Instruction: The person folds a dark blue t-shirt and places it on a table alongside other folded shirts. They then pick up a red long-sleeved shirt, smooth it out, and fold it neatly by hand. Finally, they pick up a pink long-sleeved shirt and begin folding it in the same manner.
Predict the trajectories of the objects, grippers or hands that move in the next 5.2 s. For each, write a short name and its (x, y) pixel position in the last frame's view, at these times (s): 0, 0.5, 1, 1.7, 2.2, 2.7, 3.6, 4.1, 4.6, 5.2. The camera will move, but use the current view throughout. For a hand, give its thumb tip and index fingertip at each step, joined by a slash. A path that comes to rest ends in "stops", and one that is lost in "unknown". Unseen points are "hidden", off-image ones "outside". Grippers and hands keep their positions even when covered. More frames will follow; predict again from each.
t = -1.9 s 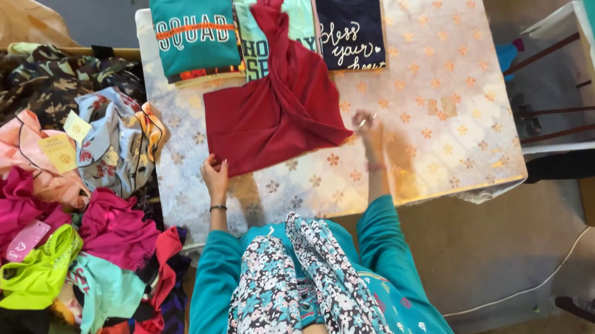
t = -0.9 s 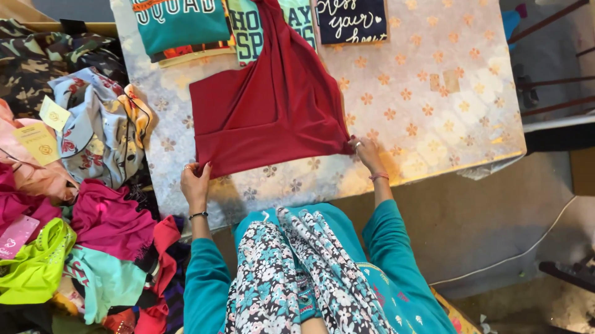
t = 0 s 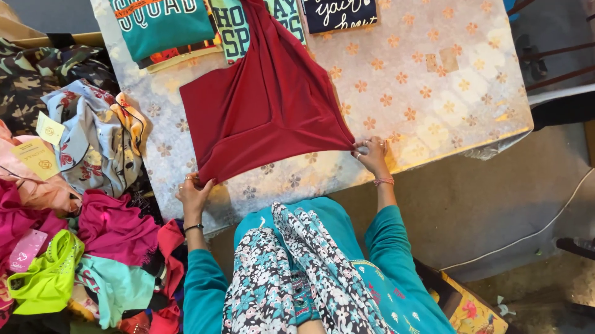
dark red long-sleeved shirt: (268, 111) (268, 112) (265, 109) (262, 113) (266, 119) (258, 118) (247, 119) (262, 118) (265, 119) (270, 117)
left hand: (212, 180)/(199, 176) (207, 184)/(200, 184) (207, 155)/(201, 160) (190, 167)/(183, 158) (263, 157)/(258, 142) (221, 159)/(197, 146) (218, 159)/(197, 146) (241, 159)/(242, 157) (190, 143)/(192, 136) (190, 162)/(190, 160)
right hand: (351, 153)/(354, 147) (355, 153)/(356, 148) (352, 160)/(356, 155) (350, 155)/(354, 156) (282, 155)/(286, 136) (315, 142)/(328, 120) (259, 34)/(255, 26) (258, 181)/(248, 172) (318, 119)/(316, 109) (325, 134)/(322, 130)

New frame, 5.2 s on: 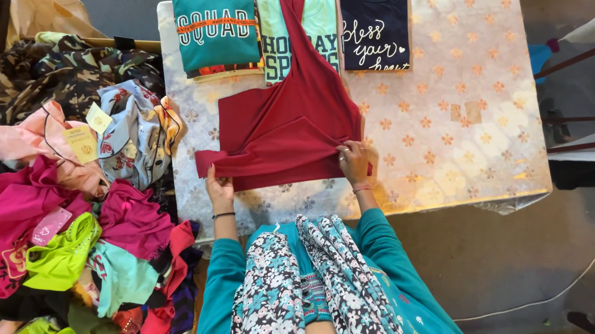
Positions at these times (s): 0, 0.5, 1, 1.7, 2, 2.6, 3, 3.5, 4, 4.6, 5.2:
left hand: (211, 165)/(211, 164) (204, 185)/(196, 182) (198, 188)/(196, 186) (211, 170)/(205, 171) (250, 165)/(243, 162) (225, 162)/(219, 160) (261, 162)/(240, 145) (275, 137)/(260, 120) (238, 113)/(235, 102) (267, 88)/(263, 83) (253, 35)/(259, 29)
right hand: (340, 151)/(337, 148) (348, 156)/(345, 152) (348, 158)/(347, 150) (304, 163)/(309, 140) (304, 163)/(309, 141) (305, 162)/(309, 142) (305, 163)/(310, 143) (303, 158)/(307, 141) (304, 55)/(314, 45) (317, 62)/(311, 54) (332, 108)/(328, 104)

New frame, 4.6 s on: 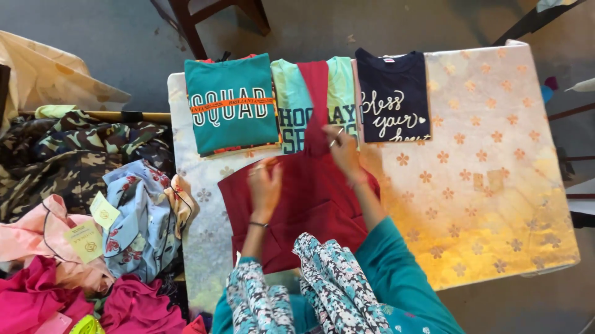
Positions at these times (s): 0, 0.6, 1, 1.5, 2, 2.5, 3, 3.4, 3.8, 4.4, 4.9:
dark red long-sleeved shirt: (302, 206) (303, 218) (300, 232) (290, 224) (292, 227) (286, 228) (295, 230) (295, 231) stops
left hand: (275, 164)/(270, 157) (265, 120)/(271, 112) (320, 298)/(326, 286) (301, 245)/(289, 247) (298, 280)/(294, 275) (297, 284)/(299, 280) (236, 199)/(239, 189) (232, 214)/(232, 208) (237, 224)/(235, 215) (233, 226)/(233, 217) (235, 228)/(234, 225)
right hand: (330, 137)/(324, 128) (348, 190)/(344, 186) (349, 221)/(327, 223) (353, 188)/(340, 186) (374, 181)/(364, 172) (355, 177)/(363, 169) (359, 188)/(368, 176) (366, 186)/(373, 175) (361, 181)/(368, 178) (354, 197)/(365, 190) (342, 206)/(344, 202)

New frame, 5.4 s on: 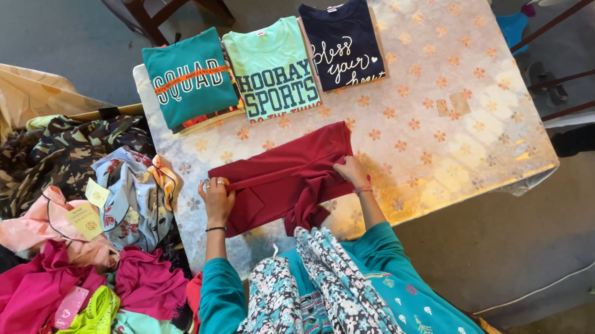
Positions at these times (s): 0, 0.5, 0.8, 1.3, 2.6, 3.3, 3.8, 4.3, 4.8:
dark red long-sleeved shirt: (286, 178) (285, 181) (285, 179) (285, 178) (286, 174) (287, 177) (282, 173) (281, 169) (280, 166)
left hand: (231, 189)/(228, 185) (228, 192)/(228, 186) (224, 192)/(226, 186) (224, 191)/(225, 184) (221, 190)/(222, 187) (258, 172)/(241, 154) (273, 196)/(258, 181) (294, 216)/(283, 202) (306, 227)/(287, 204)
right hand: (336, 166)/(342, 170) (334, 124)/(341, 130) (340, 131)/(344, 136) (340, 132)/(340, 124) (345, 126)/(350, 124) (342, 134)/(349, 123) (373, 145)/(377, 138) (376, 157)/(378, 152) (375, 154)/(376, 150)

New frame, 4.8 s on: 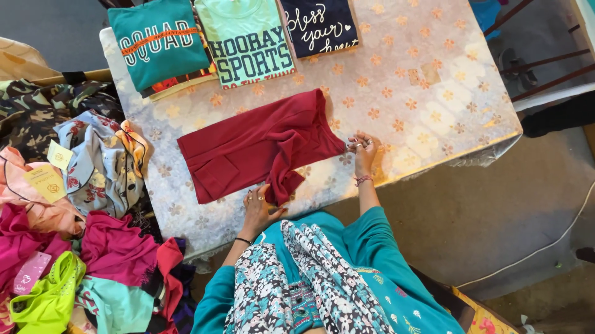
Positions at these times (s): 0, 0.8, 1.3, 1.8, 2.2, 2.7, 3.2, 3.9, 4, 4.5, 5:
left hand: (285, 208)/(266, 184) (282, 208)/(272, 189) (269, 208)/(267, 205) (312, 161)/(308, 131) (315, 159)/(318, 139) (314, 159)/(317, 139) (315, 159)/(317, 139) (315, 160)/(318, 140) (315, 160)/(318, 140) (313, 160)/(312, 139) (316, 161)/(317, 144)
right hand: (357, 138)/(358, 134) (302, 102)/(309, 107) (317, 128)/(322, 128) (318, 136)/(323, 137) (316, 110)/(327, 113) (321, 100)/(330, 101) (353, 110)/(350, 114) (318, 169)/(329, 144) (320, 166)/(331, 141) (288, 142)/(299, 117) (300, 120)/(319, 96)

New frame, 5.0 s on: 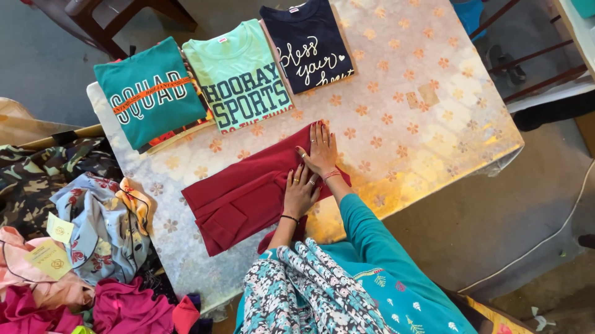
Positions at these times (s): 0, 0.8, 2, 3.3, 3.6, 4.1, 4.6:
left hand: (319, 189)/(317, 171) (297, 223)/(280, 209) (270, 249)/(266, 239) (280, 319)/(260, 300) (267, 276)/(257, 257) (178, 202)/(141, 202) (163, 220)/(155, 206)
right hand: (297, 147)/(314, 122) (306, 162)/(308, 143) (311, 159)/(309, 143) (315, 162)/(315, 145) (315, 162)/(314, 145) (312, 165)/(314, 145) (314, 163)/(313, 159)

